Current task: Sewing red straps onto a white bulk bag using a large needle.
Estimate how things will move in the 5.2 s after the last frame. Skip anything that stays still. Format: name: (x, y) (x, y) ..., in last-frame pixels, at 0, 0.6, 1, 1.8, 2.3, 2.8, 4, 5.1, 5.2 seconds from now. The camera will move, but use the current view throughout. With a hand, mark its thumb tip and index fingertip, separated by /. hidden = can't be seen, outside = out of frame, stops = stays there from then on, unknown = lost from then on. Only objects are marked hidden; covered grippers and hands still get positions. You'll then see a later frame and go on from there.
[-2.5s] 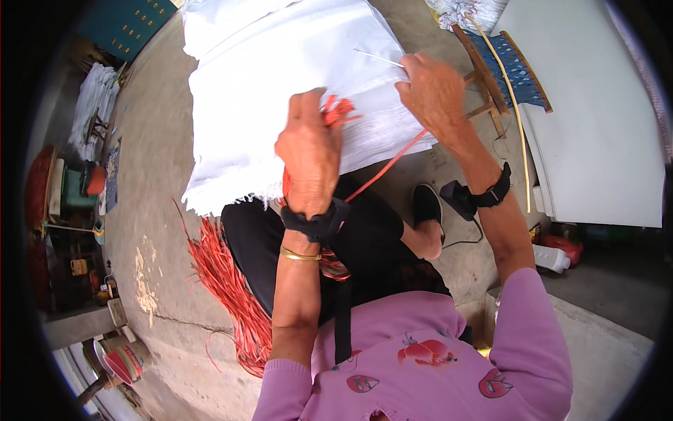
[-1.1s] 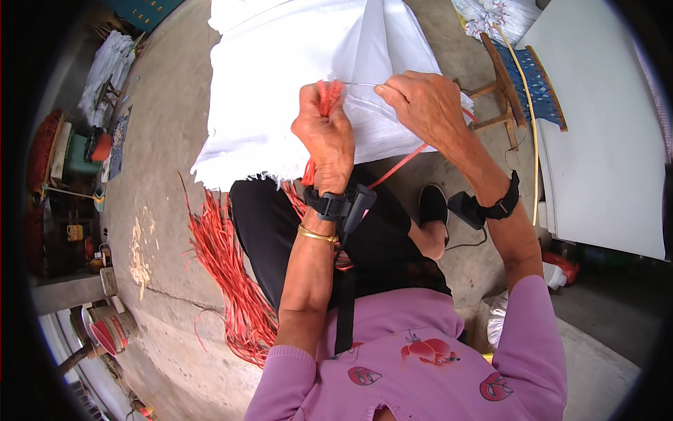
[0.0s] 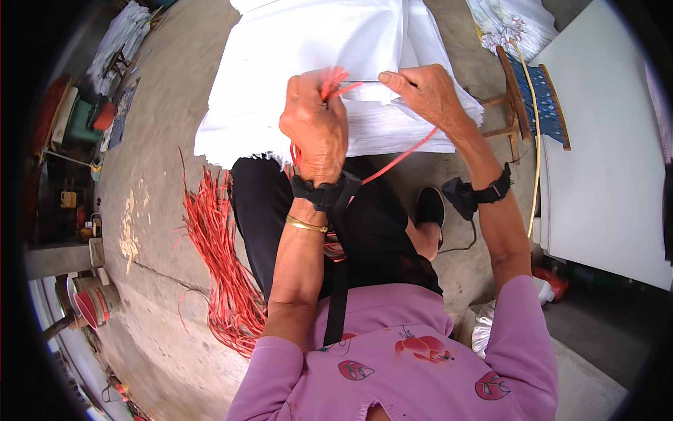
large metal needle: (370, 82) (345, 89) (343, 89) (337, 87) (305, 72) hidden (283, 80) hidden hidden
bunch of red straps: (329, 86) (298, 98) (331, 103) (303, 103) (300, 102) (296, 93) (304, 98) (280, 100) (272, 103)
white woven bag: (321, 55) (299, 59) (307, 55) (303, 57) (301, 51) (296, 50) (288, 46) (281, 50) (282, 50)
single red strap: (405, 155) (379, 154) (366, 164) (372, 162) (363, 156) (365, 162) (356, 150) stops
left hand: (336, 81)/(334, 76) (298, 97)/(294, 86) (325, 106)/(325, 90) (302, 104)/(301, 81) (298, 103)/(293, 88) (295, 94)/(289, 89) (298, 102)/(294, 94) (284, 96)/(277, 90) (277, 100)/(275, 96)
right hand: (384, 77)/(405, 90) (363, 82)/(400, 88) (345, 74)/(366, 102) (353, 81)/(389, 98) (325, 70)/(355, 96) (325, 73)/(358, 98) (301, 69)/(334, 91) (303, 61)/(340, 72) (312, 65)/(348, 73)

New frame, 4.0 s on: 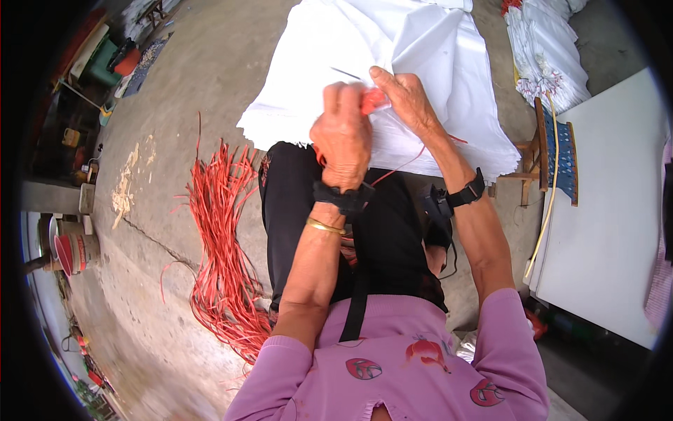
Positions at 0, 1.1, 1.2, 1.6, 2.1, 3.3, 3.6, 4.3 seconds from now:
large metal needle: (351, 76) hidden hidden (365, 87) hidden hidden hidden hidden
bunch of red straps: (370, 101) (340, 94) (331, 95) (318, 96) (341, 89) (340, 88) (330, 91) (371, 75)
white woven bag: (368, 44) (359, 45) (359, 45) (355, 50) (354, 44) (356, 51) (356, 52) (381, 26)
single red strap: (404, 165) (405, 163) (405, 161) (409, 158) (405, 154) (428, 144) (427, 139) (406, 143)
left hand: (361, 103)/(363, 94) (346, 92)/(341, 83) (337, 93)/(336, 88) (327, 94)/(325, 91) (367, 84)/(363, 75) (356, 93)/(357, 89) (348, 93)/(348, 83) (378, 81)/(378, 64)
right hand: (375, 71)/(396, 102) (381, 64)/(410, 86) (386, 72)/(416, 90) (390, 80)/(421, 91) (376, 78)/(389, 78) (418, 63)/(442, 78) (413, 74)/(443, 79) (396, 56)/(393, 53)

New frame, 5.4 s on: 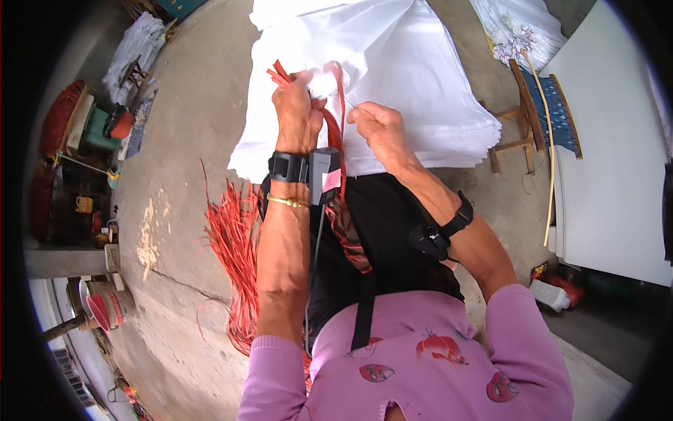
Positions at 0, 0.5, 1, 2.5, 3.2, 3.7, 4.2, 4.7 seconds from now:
large metal needle: hidden hidden (498, 209) hidden hidden (477, 43) (376, 88) hidden
bunch of red straps: (333, 135) (338, 139) (320, 168) (315, 178) (341, 188) (329, 168) (341, 194) (337, 187)
white woven bag: (326, 47) (325, 55) (296, 71) (289, 111) (328, 75) (325, 28) (336, 48) hidden
single red strap: (342, 105) (365, 90) (407, 169) (369, 152) (385, 142) (368, 125) (375, 152) (385, 101)
left hand: (306, 70)/(308, 72) (328, 91)/(331, 94) (297, 120)/(300, 115) (273, 113)/(287, 111) (319, 101)/(324, 102) (305, 63)/(308, 69) (333, 73)/(333, 75) (264, 69)/(261, 72)
right hand: (364, 117)/(362, 128) (381, 97)/(379, 116) (505, 215)/(500, 231) (525, 340)/(517, 336) (561, 235)/(554, 244) (467, 50)/(455, 62) (348, 93)/(361, 103) (436, 119)/(428, 133)

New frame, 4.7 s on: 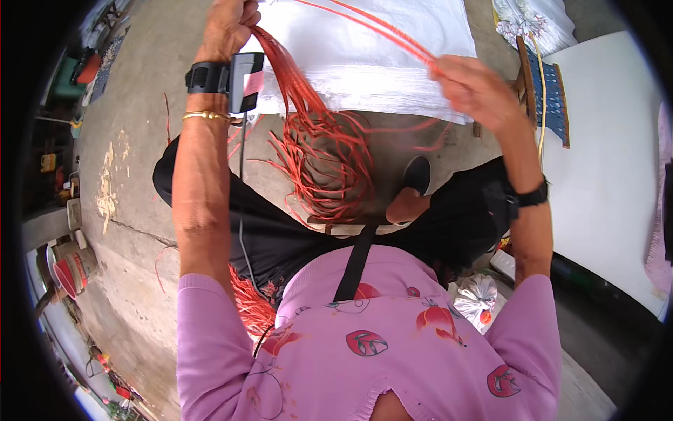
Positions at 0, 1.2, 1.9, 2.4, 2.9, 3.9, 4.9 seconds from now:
large metal needle: hidden outside (396, 6) (356, 73) (368, 85) (367, 64) (363, 72)
bunch of red straps: (313, 121) (290, 146) (309, 131) (311, 119) (334, 128) (344, 131) (346, 134)
single red strap: hidden hidden hidden (341, 133) (348, 79) (350, 66) (355, 69)
left hand: outside (260, 66)/(263, 65) (274, 40)/(283, 38) (229, 34)/(233, 32) (339, 56)/(352, 61) (352, 74)/(358, 77) (355, 76)/(362, 80)
right hand: (444, 63)/(430, 77) outside (340, 130)/(335, 128) (347, 97)/(348, 117) (360, 91)/(363, 112) (380, 66)/(380, 85) (372, 74)/(380, 81)

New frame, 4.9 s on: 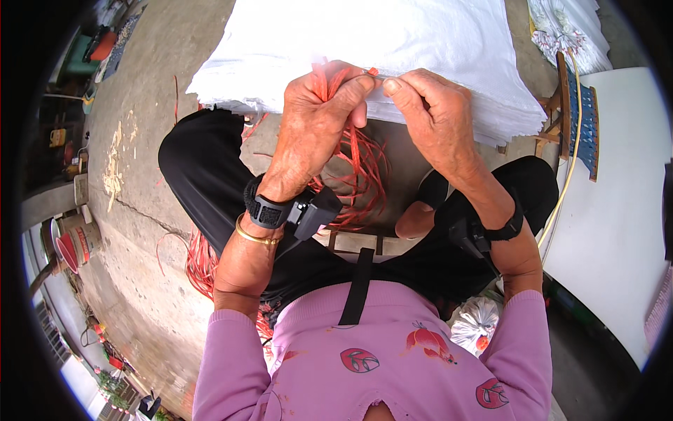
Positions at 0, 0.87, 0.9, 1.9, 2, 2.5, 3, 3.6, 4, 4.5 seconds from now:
large metal needle: (383, 77) (512, 47) (523, 44) (479, 49) (452, 46) (436, 51) (448, 35) (519, 46) (501, 46) (444, 24)
bunch of red straps: (355, 153) (368, 159) (366, 159) (364, 165) (364, 164) (359, 164) (358, 162) (362, 120) (395, 189) (408, 142)
white woven bag: (368, 37) (368, 37) (368, 37) (376, 11) (379, 9) (382, 8) (378, 4) (378, 0) outside outside
single red strap: (373, 73) (433, 118) (448, 128) (459, 143) (458, 145) (456, 144) (455, 134) (487, 144) (488, 151) (456, 148)
left hand: (372, 82)/(380, 87) (371, 63)/(385, 69) (366, 57)/(381, 63) (391, 51)/(386, 43) (391, 53)/(387, 45) (398, 54)/(387, 50) (387, 43)/(384, 38) (494, 97)/(501, 65) (467, 40)/(460, 39) (443, 18)/(436, 39)
right hand: (394, 81)/(402, 90) (513, 50)/(450, 64) (535, 45)/(469, 60) (470, 54)/(488, 67) (447, 55)/(471, 62) (451, 65)/(459, 70) (471, 53)/(477, 59) (527, 78)/(536, 72) (512, 74)/(525, 66) (452, 54)/(457, 40)

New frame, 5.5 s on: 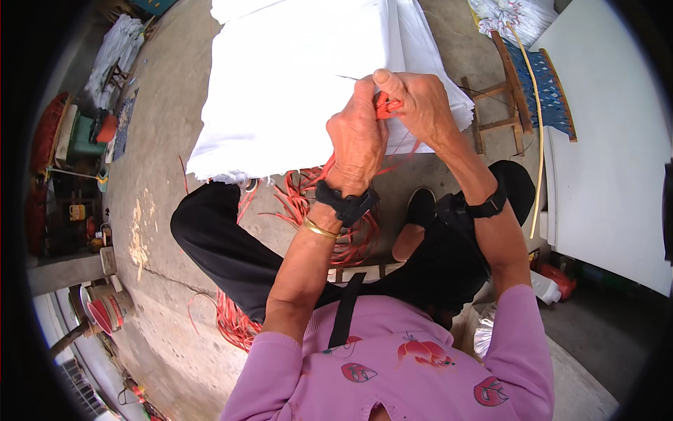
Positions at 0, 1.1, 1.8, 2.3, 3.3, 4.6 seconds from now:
large metal needle: (351, 78) (329, 74) (298, 72) (305, 69) hidden (280, 62)
bunch of red straps: (316, 189) (324, 212) (310, 215) (306, 213) (312, 211) (327, 222)
white woven bag: (300, 74) (279, 68) (269, 61) (268, 66) (277, 57) (280, 50)
single red strap: (405, 158) (402, 162) (381, 156) (387, 158) (381, 162) (382, 144)
left hand: (380, 104)/(376, 80) (289, 114)/(283, 104) (264, 111)/(252, 96) (264, 114)/(253, 104) (289, 102)/(287, 100) (305, 95)/(287, 78)
right hand: (377, 80)/(396, 99) (354, 69)/(384, 94) (320, 66)/(354, 86) (322, 66)/(367, 82) (297, 81)/(345, 89) (296, 55)/(336, 69)

